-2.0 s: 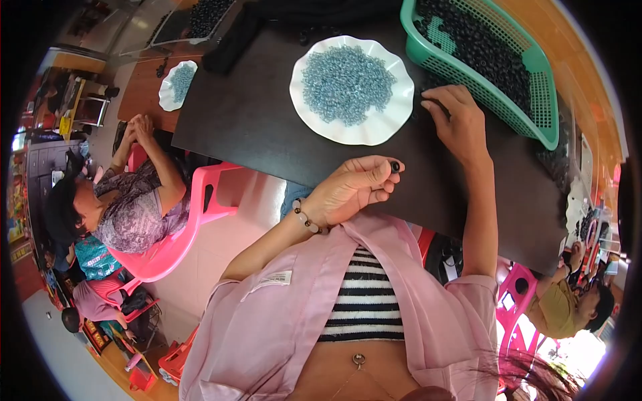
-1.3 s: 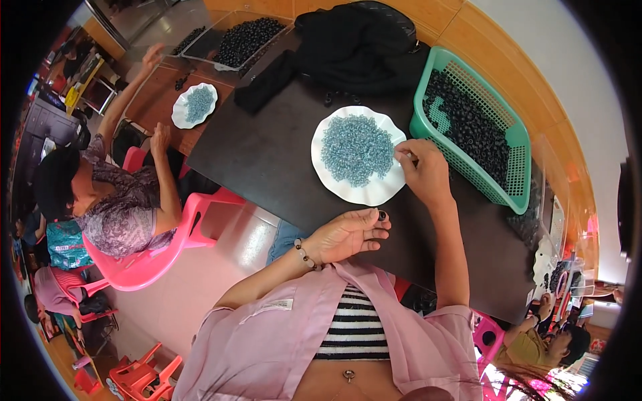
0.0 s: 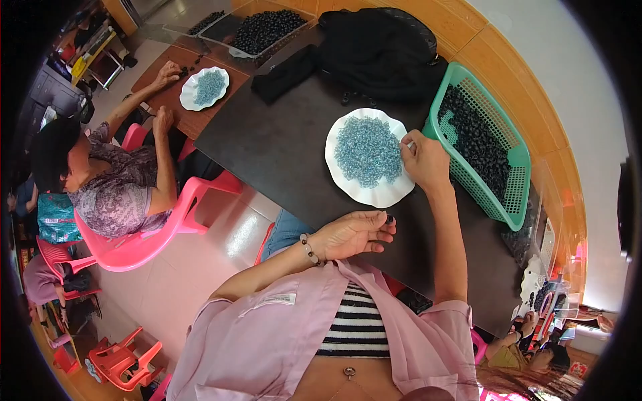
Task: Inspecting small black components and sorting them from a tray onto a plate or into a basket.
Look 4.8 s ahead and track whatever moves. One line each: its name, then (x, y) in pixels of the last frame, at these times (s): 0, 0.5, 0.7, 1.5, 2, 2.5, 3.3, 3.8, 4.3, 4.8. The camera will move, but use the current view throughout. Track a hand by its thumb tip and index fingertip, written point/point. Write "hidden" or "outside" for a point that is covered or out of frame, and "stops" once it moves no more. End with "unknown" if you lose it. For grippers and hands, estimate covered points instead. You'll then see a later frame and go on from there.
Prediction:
small black plastic cap: (390, 220) (387, 217) (387, 204) (389, 225) (390, 232) (389, 233) (390, 222) (389, 226) (412, 231) (409, 232)
small translucent blue ring: hidden (410, 175) (404, 201) (393, 224) (391, 232) (390, 233) (390, 222) (390, 226) (413, 231) (410, 232)
small black plastic insert: hidden hidden hidden hidden hidden hidden hidden (428, 210) (430, 232) (418, 235)
left hand: (381, 215)/(390, 222) (381, 215)/(390, 222) (377, 201)/(388, 206) (386, 225)/(392, 220) (380, 226)/(392, 230) (379, 225)/(386, 235) (382, 215)/(389, 223) (381, 222)/(388, 231) (404, 225)/(410, 234) (400, 226)/(405, 233)
right hand: (404, 147)/(407, 143) (414, 179)/(415, 175) (409, 206)/(415, 200) (400, 229)/(404, 220) (389, 244)/(393, 222) (393, 237)/(398, 224) (427, 184)/(425, 180) (431, 212)/(431, 205) (435, 232)/(429, 229) (419, 237)/(422, 234)

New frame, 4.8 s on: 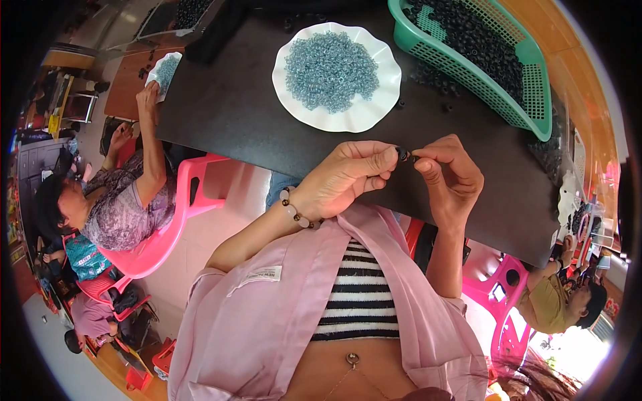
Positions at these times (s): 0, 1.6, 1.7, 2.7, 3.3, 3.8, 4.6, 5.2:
small black plastic cap: (402, 154) (397, 157) (396, 157) (397, 189) (414, 160) hidden hidden hidden
small black plastic insert: (413, 157) (405, 158) (404, 158) (400, 190) (416, 161) hidden hidden hidden
left hand: (387, 150)/(398, 157) (385, 155)/(393, 159) (386, 156)/(394, 158) (389, 187)/(396, 183) (388, 152)/(402, 162) (373, 148)/(390, 148) (372, 155)/(389, 150) (374, 149)/(392, 152)
right hand: (415, 160)/(419, 155) (403, 161)/(413, 158) (401, 163)/(412, 158) (397, 206)/(384, 170) (426, 166)/(413, 143) (576, 130)/(577, 130) (460, 110)/(466, 101) (442, 123)/(434, 113)

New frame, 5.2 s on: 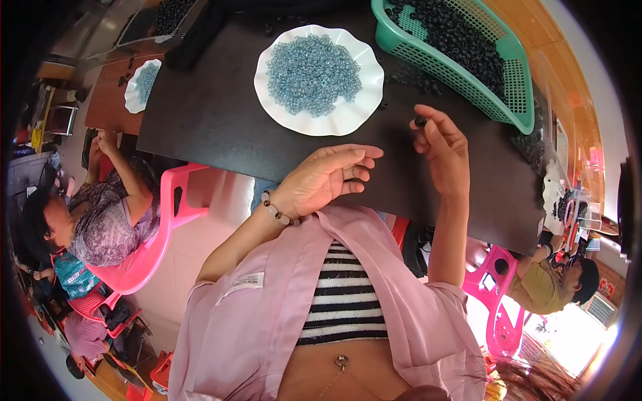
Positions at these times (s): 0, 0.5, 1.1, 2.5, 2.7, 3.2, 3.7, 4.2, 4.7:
small black plastic cap: (420, 121) (398, 146) (384, 153) (343, 143) (346, 145) stops
left hand: (359, 151)/(377, 153) (367, 149)/(383, 158) (368, 152)/(379, 151) (332, 140)/(349, 145) stops
right hand: (426, 122)/(417, 112) (409, 145)/(394, 135) (389, 160)/(388, 142) (382, 100)/(376, 91) (366, 103)/(363, 96) (363, 97)/(362, 93) (359, 100)/(362, 96) (349, 91)/(345, 75) (344, 90)/(336, 82)

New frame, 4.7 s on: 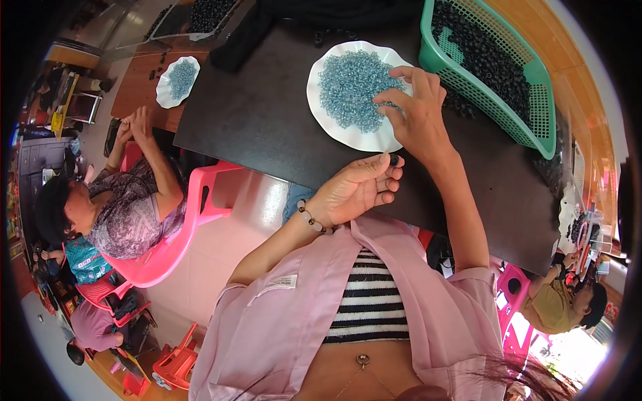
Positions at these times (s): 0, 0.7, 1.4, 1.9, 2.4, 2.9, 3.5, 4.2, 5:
small black plastic cap: (394, 159) (393, 150) hidden hidden hidden hidden (377, 128) (373, 129) hidden
small translucent blue ring: hidden (398, 102) (398, 116) (397, 119) (397, 122) (396, 125) (394, 120) (388, 122) (392, 112)
left hand: (385, 154)/(401, 163) (379, 149)/(393, 151) (386, 121)/(396, 124) (392, 114)/(395, 126) (386, 117)/(394, 123) (389, 127)/(395, 136) (391, 126)/(386, 123) (377, 113)/(380, 132) (388, 116)/(383, 128)
right hand: (390, 109)/(383, 101) (405, 109)/(406, 101) (404, 123)/(404, 114) (404, 119)/(405, 115) (402, 120)/(400, 114) (401, 128)/(402, 121) (399, 120)/(397, 121) (394, 120)/(393, 121) (396, 110)/(393, 121)

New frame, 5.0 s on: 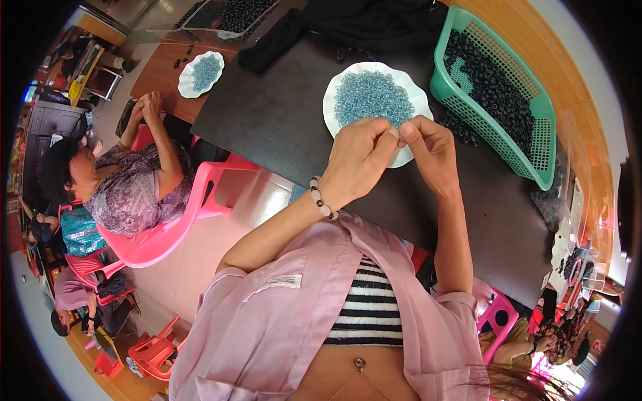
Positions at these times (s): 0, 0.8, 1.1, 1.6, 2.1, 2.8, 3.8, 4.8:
small black plastic cap: hidden hidden hidden hidden hidden (403, 147) (413, 168) (412, 187)
small translucent blue ring: (398, 130) (396, 125) hidden hidden hidden (425, 149) (413, 167) (412, 187)
left hand: (394, 133)/(389, 144) (388, 125)/(389, 144) (391, 133)/(392, 149) (398, 129)/(402, 144) (407, 133)/(417, 144) (389, 135)/(396, 150) (399, 153)/(405, 169) (402, 178)/(411, 190)
right hand: (402, 128)/(399, 139) (410, 127)/(403, 118) (408, 131)/(406, 125) (408, 135)/(407, 126) (446, 133)/(441, 129) (435, 154)/(432, 145) (415, 172)/(415, 157) (463, 140)/(462, 133)

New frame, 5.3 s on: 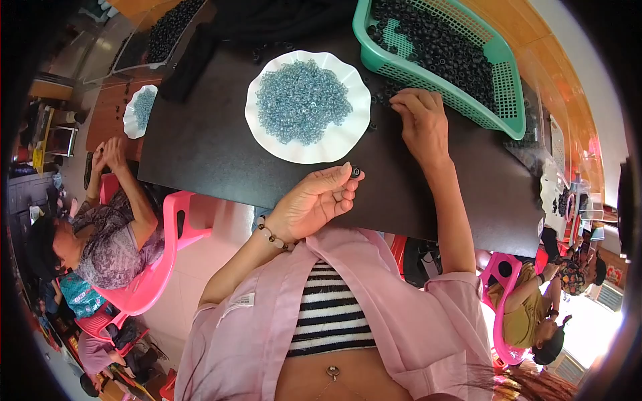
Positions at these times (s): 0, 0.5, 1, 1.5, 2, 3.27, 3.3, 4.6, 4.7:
small black plastic cap: (356, 171) (359, 168) (362, 169) (366, 174) (367, 177) (363, 185) (362, 185) (357, 180) (357, 175)
small black plastic insert: hidden (389, 152) (386, 168) (378, 174) (374, 177) (371, 189) (370, 189) (361, 182) (361, 177)
left hand: (343, 164)/(357, 175) (345, 162)/(360, 171) (347, 165)/(360, 173) (352, 170)/(366, 176) (352, 173)/(363, 177) (349, 187)/(360, 191) (346, 183)/(357, 190) (342, 178)/(351, 186) (343, 175)/(353, 182)
right hand: (402, 104)/(399, 98) (393, 152)/(389, 144) (392, 166)/(386, 160) (385, 170)/(381, 166) (380, 176)/(379, 171) (372, 205)/(349, 173) (373, 205)/(349, 173) (371, 195)/(345, 165) (378, 192)/(346, 161)

